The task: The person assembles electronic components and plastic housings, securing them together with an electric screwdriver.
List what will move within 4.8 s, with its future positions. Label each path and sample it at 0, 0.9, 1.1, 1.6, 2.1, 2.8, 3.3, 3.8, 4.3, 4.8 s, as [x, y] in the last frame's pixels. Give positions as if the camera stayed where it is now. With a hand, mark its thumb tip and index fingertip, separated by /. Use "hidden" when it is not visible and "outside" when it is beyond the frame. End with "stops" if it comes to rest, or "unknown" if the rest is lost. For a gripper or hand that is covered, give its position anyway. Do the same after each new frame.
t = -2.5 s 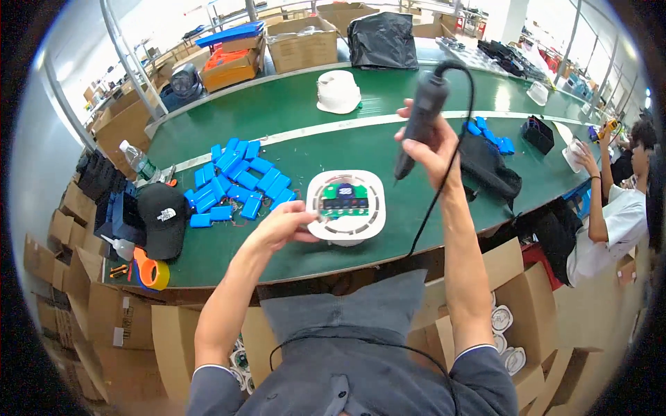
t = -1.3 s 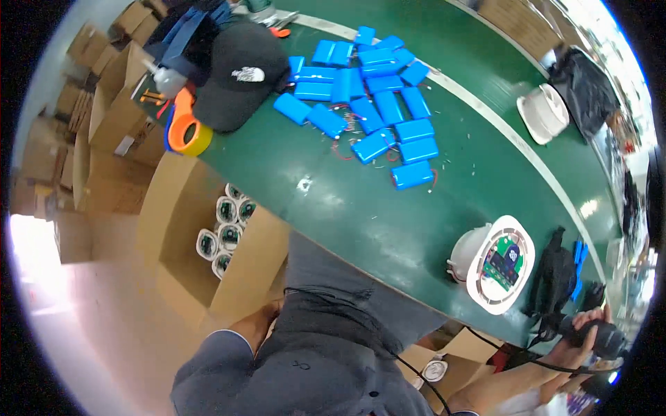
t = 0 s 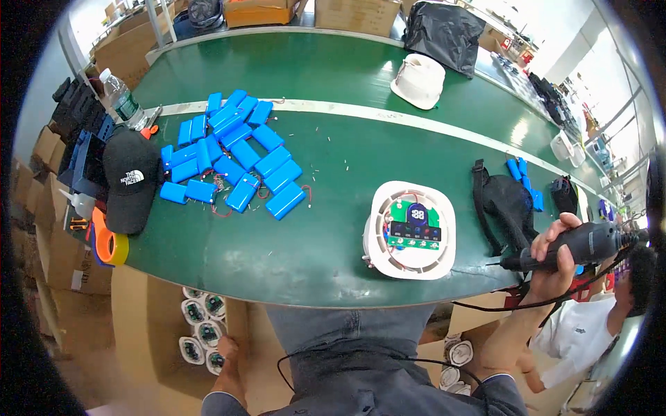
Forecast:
black corded electric screwdriver: [574, 248] [581, 174] [567, 159] [545, 144] [544, 146] [548, 141] [541, 143] [531, 125] [568, 171] [564, 188]
left hand: [227, 344]/[227, 343] [454, 266]/[450, 176] [435, 260]/[429, 172] [430, 265]/[424, 178] [431, 264]/[422, 181] [429, 261]/[421, 179] [429, 260]/[423, 179] [429, 262]/[420, 176] [406, 192]/[414, 171] [351, 209]/[351, 208]
right hand: [563, 248]/[564, 208] [564, 173]/[547, 144] [540, 158]/[529, 132] [516, 144]/[507, 123] [512, 146]/[506, 124] [515, 141]/[515, 120] [507, 144]/[508, 124] [488, 126]/[493, 119] [547, 176]/[541, 153] [558, 194]/[541, 162]

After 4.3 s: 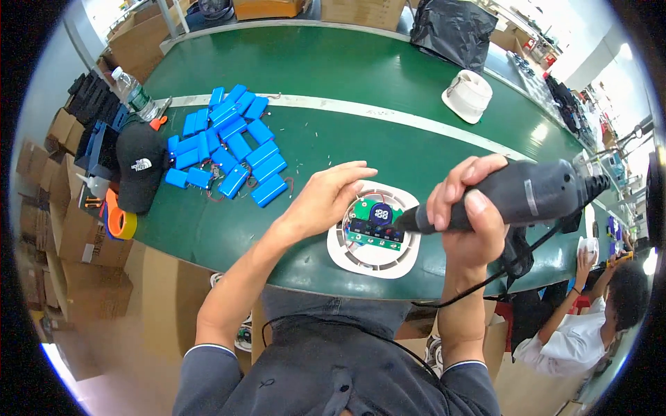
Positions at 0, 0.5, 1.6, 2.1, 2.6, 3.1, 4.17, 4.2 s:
black corded electric screwdriver: [505, 197] [471, 217] [413, 190] [449, 185] [452, 190] [491, 247] [575, 267] [575, 269]
left hand: [362, 193]/[374, 174] [311, 203]/[310, 203] [337, 212]/[341, 186] [342, 244]/[344, 233] [354, 248]/[355, 235] [347, 250]/[349, 242] [370, 270]/[372, 259] [381, 278]/[386, 263]
right hand: [470, 199]/[476, 172] [454, 223]/[453, 185] [338, 205]/[354, 195] [373, 199]/[385, 191] [378, 216]/[390, 195] [403, 258]/[428, 219] [565, 273]/[567, 244] [565, 273]/[567, 244]

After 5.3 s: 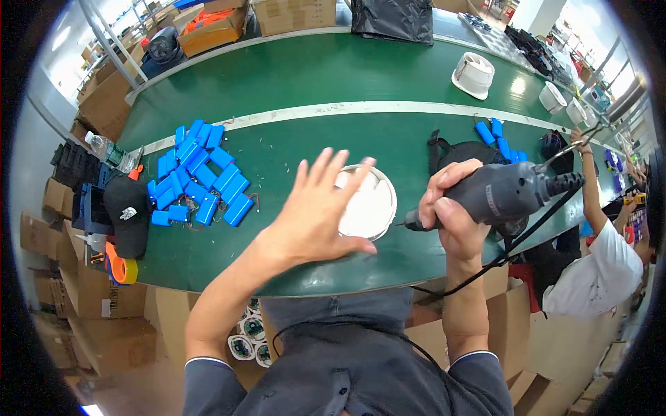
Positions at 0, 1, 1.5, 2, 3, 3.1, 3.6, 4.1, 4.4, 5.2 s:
black corded electric screwdriver: [484, 196] [474, 189] [474, 189] [469, 183] [514, 190] [514, 193] [519, 219] [488, 232] [507, 227] [429, 212]
white plastic fan housing with circuit board: [358, 203] [362, 199] [364, 197] [363, 197] [344, 192] [344, 192] [336, 194] [333, 198] [328, 195] [326, 203]
right hand: [435, 204]/[448, 178] [423, 193]/[437, 174] [424, 192]/[440, 172] [419, 186]/[431, 173] [459, 186]/[481, 166] [461, 190]/[482, 169] [483, 219]/[493, 192] [447, 239]/[453, 209] [471, 230]/[483, 202] [365, 232]/[378, 202]

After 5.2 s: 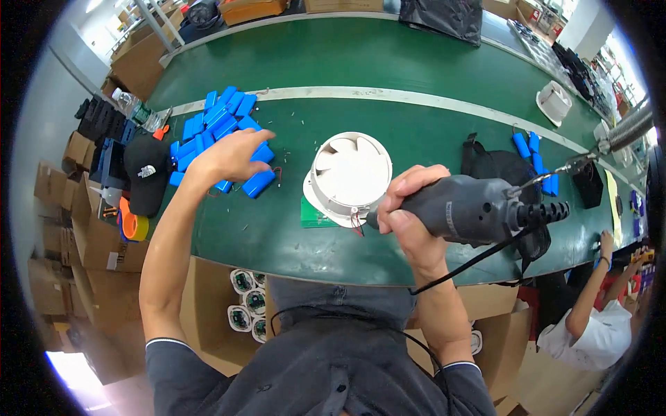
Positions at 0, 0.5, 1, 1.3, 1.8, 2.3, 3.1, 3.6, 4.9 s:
black corded electric screwdriver: [453, 210] [436, 213] [434, 211] [429, 217] [423, 219] [423, 223] [537, 250] [548, 284] [481, 230]
white plastic fan housing with circuit board: [349, 179] [339, 182] [338, 181] [328, 186] [316, 193] [313, 195] [349, 180] stops
left hand: [260, 169]/[267, 140] [326, 210]/[358, 141] [327, 206]/[354, 138] [325, 207]/[352, 141] [324, 211]/[349, 146] [325, 211]/[349, 146] [394, 219]/[406, 200] [402, 221]/[400, 201] [366, 208]/[355, 131]
right hand: [383, 217]/[403, 189] [372, 212]/[390, 189] [379, 212]/[395, 188] [379, 217]/[394, 191] [376, 212]/[394, 198] [377, 213]/[393, 203] [504, 239]/[523, 215] [525, 280]/[538, 249] [421, 237]/[438, 202]

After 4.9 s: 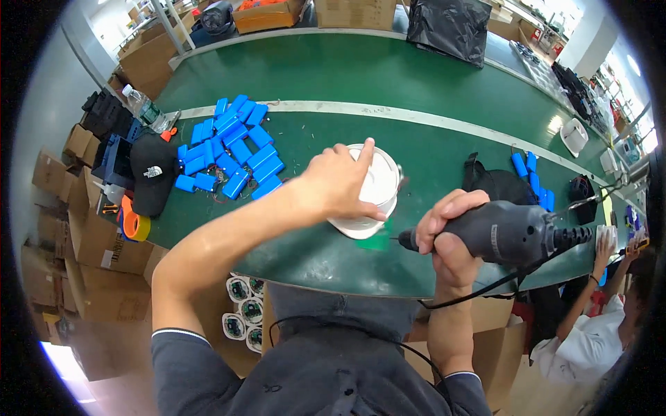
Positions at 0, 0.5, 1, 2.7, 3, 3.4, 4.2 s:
black corded electric screwdriver: [489, 232] [456, 204] [454, 201] [545, 210] [553, 232] [536, 231] [418, 230]
white plastic fan housing with circuit board: [363, 190] [344, 198] [348, 199] [360, 195] [351, 200] [349, 207] [339, 208]
left hand: [374, 216]/[365, 142] [345, 226]/[390, 175] [352, 222]/[394, 182] [398, 197]/[395, 192] [395, 193]/[395, 194] [395, 185]/[394, 184] [322, 231]/[371, 176]
right hand: [435, 239]/[449, 207] [410, 205]/[429, 179] [412, 197]/[428, 176] [501, 198]/[518, 180] [519, 225]/[531, 200] [502, 224]/[512, 199] [356, 242]/[379, 207]

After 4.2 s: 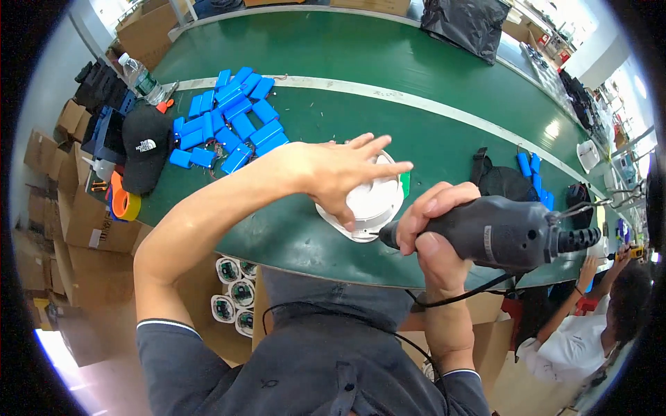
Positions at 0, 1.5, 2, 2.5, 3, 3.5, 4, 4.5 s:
black corded electric screwdriver: [481, 231] [485, 210] [489, 214] [534, 251] [546, 260] [547, 249] [553, 231] [553, 228]
white plastic fan housing with circuit board: [362, 197] [366, 189] [369, 187] [368, 190] [370, 185] [372, 184] [372, 184] [378, 179]
left hand: [345, 220]/[402, 165] [356, 219]/[401, 168] [355, 216]/[407, 164] [372, 227]/[419, 172] [402, 231]/[400, 219] [307, 138]/[298, 130] [358, 238]/[356, 195] [368, 223]/[355, 209]
right hand: [419, 242]/[436, 203] [432, 195]/[446, 189] [436, 198]/[452, 190] [495, 246]/[510, 217] [539, 254]/[548, 231] [534, 244]/[549, 223] [536, 224]/[546, 206] [537, 218]/[547, 203]

